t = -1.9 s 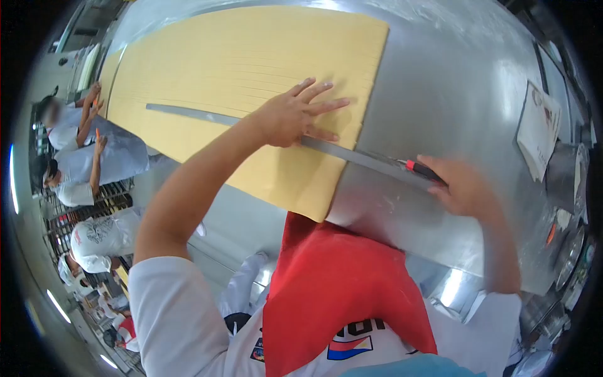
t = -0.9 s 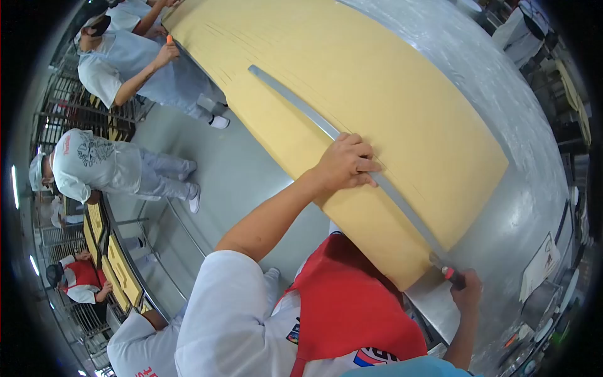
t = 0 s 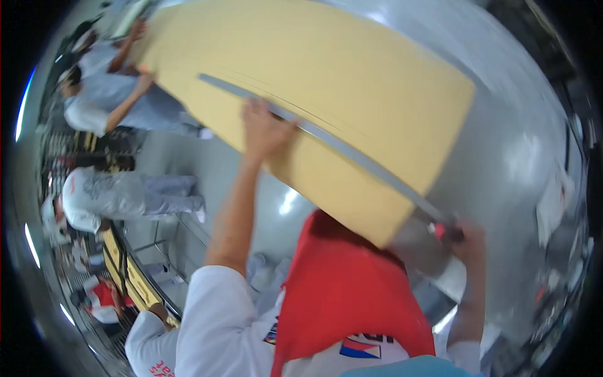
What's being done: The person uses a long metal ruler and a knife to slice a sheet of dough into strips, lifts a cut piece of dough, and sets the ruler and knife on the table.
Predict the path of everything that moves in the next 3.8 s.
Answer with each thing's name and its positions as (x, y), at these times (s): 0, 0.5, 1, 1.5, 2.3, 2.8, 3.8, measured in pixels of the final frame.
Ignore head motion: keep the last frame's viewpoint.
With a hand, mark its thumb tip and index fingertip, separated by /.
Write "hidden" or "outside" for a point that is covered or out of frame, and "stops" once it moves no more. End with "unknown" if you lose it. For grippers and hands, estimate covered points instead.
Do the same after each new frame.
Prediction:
long metal ruler: (335, 144) (395, 184) (394, 185) (347, 149) (277, 104) (278, 105) (334, 145)
red and black utility knife: (439, 230) (435, 240) (433, 240) (474, 175) (213, 70) (199, 70) (367, 156)
left hand: (298, 122)/(258, 99) (298, 127)/(254, 102) (299, 127)/(261, 107) (310, 133)/(275, 123) (299, 122)/(259, 97) (302, 119)/(260, 97) (303, 135)/(263, 113)
right hand: (452, 241)/(456, 230) (453, 237)/(459, 233) (450, 235)/(457, 231) (463, 190)/(464, 190) (222, 74)/(216, 63) (206, 68)/(203, 67) (397, 171)/(372, 153)

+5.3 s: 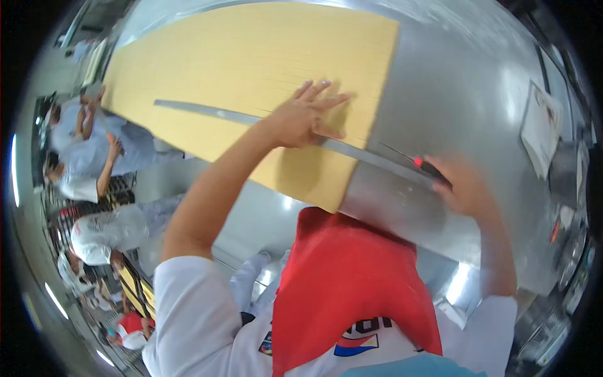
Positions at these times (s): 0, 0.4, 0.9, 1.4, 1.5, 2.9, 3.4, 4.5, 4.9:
long metal ruler: (325, 142) (260, 121) (263, 134) (266, 140) (264, 142) (312, 157) (311, 158) (220, 121) (219, 120)
red and black utility knife: (418, 163) (383, 166) (387, 184) (390, 190) (386, 192) (379, 202) (379, 202) (159, 104) (159, 107)
left hand: (314, 136)/(340, 139) (244, 128)/(243, 114) (240, 145)/(237, 131) (241, 153)/(237, 136) (239, 154)/(235, 138) (215, 130)/(181, 119) (225, 133)/(190, 125) (241, 131)/(205, 119) (241, 133)/(206, 120)
right hand: (437, 185)/(430, 160) (401, 180)/(400, 164) (401, 193)/(400, 184) (405, 203)/(404, 191) (401, 205)/(400, 192) (404, 201)/(406, 194) (405, 203)/(405, 193) (168, 106)/(160, 98) (167, 107)/(161, 102)

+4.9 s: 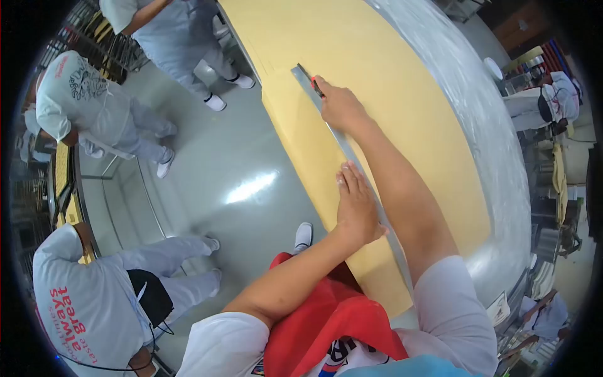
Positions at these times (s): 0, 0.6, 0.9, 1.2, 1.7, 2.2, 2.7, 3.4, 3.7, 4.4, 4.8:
long metal ruler: (371, 190) (381, 210) (376, 213) (390, 241) (397, 267) (399, 289) (400, 291) (366, 239) (366, 236) (362, 236) (357, 229)
red and black utility knife: (314, 84) (336, 105) (358, 155) (419, 271) (421, 292) (418, 309) (424, 325) (397, 320) (396, 319) (395, 318) (398, 330)
left hand: (380, 225)/(358, 173) (384, 224)/(362, 172) (379, 222)/(356, 167) (383, 232)/(360, 181) (399, 278)/(386, 235) (396, 282)/(412, 287) (392, 279)/(403, 285) (361, 248)/(371, 234) (360, 246)/(369, 232) (358, 246)/(367, 231) (340, 195)/(316, 146)
right hand: (327, 98)/(319, 80) (357, 120)/(340, 115) (379, 180)/(367, 164) (429, 291)/(422, 270) (426, 307)/(422, 291) (423, 325)/(420, 310) (420, 344)/(426, 331) (403, 330)/(409, 325) (400, 332)/(408, 325) stops

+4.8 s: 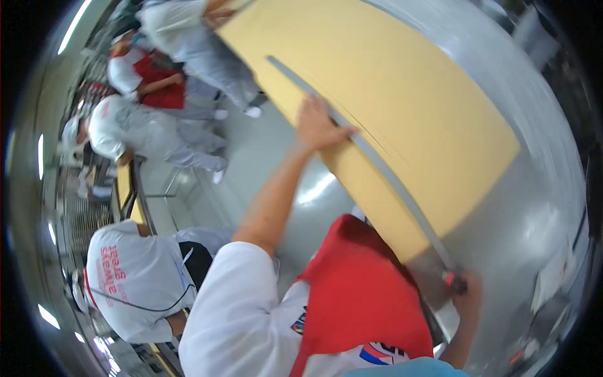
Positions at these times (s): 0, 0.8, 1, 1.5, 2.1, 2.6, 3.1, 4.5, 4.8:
long metal ruler: (371, 155) (425, 214) (425, 212) (407, 180) (365, 123) (362, 116) (360, 108) (428, 201) (439, 212)
red and black utility knife: (451, 280) (442, 279) (443, 278) (473, 268) (309, 61) (293, 55) (286, 45) (457, 218) (470, 235)
left hand: (350, 130)/(317, 95) (353, 128)/(315, 92) (349, 127)/(314, 91) (367, 143)/(334, 118) (379, 145)/(341, 103) unknown
right hand: (453, 287)/(462, 278) (459, 283)/(465, 276) (459, 282)/(466, 275) (466, 274)/(474, 267) (320, 72)/(312, 56) (303, 60)/(295, 50) (299, 45)/(297, 50) (471, 242)/(458, 216) (482, 261)/(473, 237)

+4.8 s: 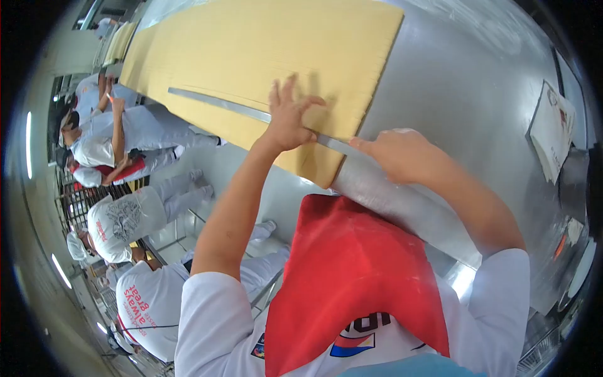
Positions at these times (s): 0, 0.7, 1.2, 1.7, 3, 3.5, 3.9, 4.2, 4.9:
long metal ruler: (320, 139) (308, 137) (265, 124) (257, 118) (301, 132) (308, 136) (309, 134) (310, 134) (242, 115)
red and black utility knife: (351, 143) (388, 164) (388, 189) (378, 177) (369, 182) (368, 188) (369, 185) (370, 183) (276, 88)
left hand: (308, 136)/(311, 98) (306, 143)/(321, 134) (243, 131)/(237, 117) (233, 126)/(228, 112) (223, 111)/(196, 103) (221, 111)/(195, 106) (220, 109)/(195, 103) (224, 111)/(191, 103) (231, 115)/(201, 109)
right hand: (389, 162)/(360, 144) (402, 185)/(403, 167) (399, 202)/(399, 192) (390, 187)/(389, 177) (393, 177)/(400, 166) (390, 181)/(399, 172) (401, 178)/(399, 166) (403, 177)/(401, 165) (286, 104)/(284, 91)

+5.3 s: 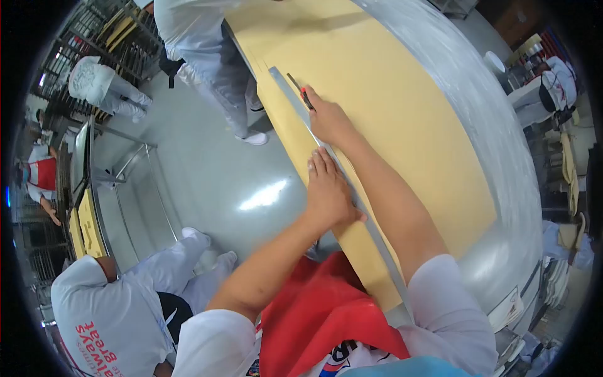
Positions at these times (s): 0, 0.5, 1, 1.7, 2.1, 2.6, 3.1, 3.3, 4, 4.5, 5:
long metal ruler: (354, 193) (350, 179) (354, 187) (367, 225) (380, 253) (392, 298) (389, 311) (390, 309) (350, 225) (345, 215) (346, 218)
red and black utility knife: (302, 93) (289, 79) (286, 75) (394, 246) (401, 273) (413, 322) (410, 340) (412, 340) (400, 323) (398, 317) (397, 318)
left hand: (359, 218)/(327, 157) (362, 217)/(332, 161) (364, 215)/(333, 161) (357, 216)/(330, 169) (380, 271)/(364, 226) (391, 291)/(415, 278) (387, 304)/(396, 311) (384, 298)/(396, 304) (341, 232)/(343, 210) (337, 222)/(343, 201) (334, 220)/(339, 195)
right hand: (311, 111)/(308, 87) (301, 91)/(295, 72) (304, 83)/(296, 86) (406, 275)/(396, 247) (406, 288)/(404, 276) (419, 338)/(415, 321) (414, 358)/(411, 344) (415, 356)/(420, 344) (399, 335)/(407, 328) stops

